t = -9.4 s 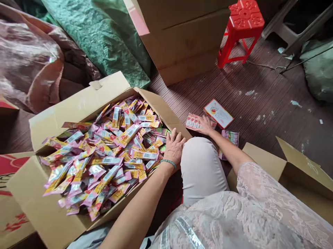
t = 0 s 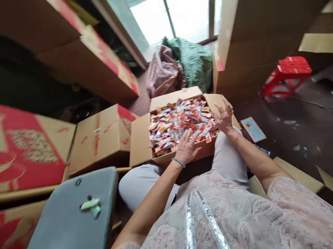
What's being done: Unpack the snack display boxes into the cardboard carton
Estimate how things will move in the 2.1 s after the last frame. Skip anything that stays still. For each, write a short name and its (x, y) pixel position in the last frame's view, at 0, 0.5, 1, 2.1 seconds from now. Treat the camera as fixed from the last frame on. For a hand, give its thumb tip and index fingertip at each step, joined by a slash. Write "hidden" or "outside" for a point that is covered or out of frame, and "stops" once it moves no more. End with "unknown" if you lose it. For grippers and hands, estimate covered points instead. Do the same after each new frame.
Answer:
left hand: (198, 148)/(196, 133) (212, 142)/(218, 137) (211, 144)/(213, 139) (206, 126)/(200, 113)
right hand: (213, 113)/(215, 103) (258, 150)/(268, 149) (253, 147)/(271, 145) unknown

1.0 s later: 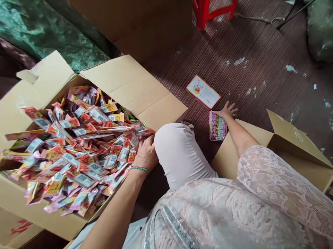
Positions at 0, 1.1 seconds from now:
left hand: (160, 148)/(161, 137) (111, 167)/(77, 146)

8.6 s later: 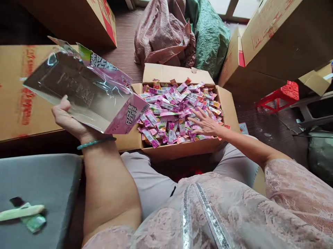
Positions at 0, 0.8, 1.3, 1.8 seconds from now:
purple snack display box: (86, 92) (64, 189) hidden hidden
left hand: (64, 102)/(65, 98) outside unknown
right hand: (192, 132)/(187, 119) (207, 127)/(202, 116) unknown

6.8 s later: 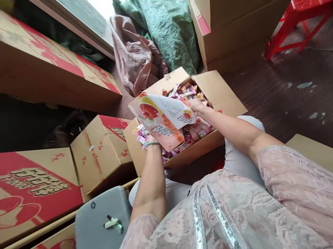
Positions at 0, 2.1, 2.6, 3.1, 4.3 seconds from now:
white and orange snack display box: hidden (163, 151) (155, 137) (138, 138) (144, 151)

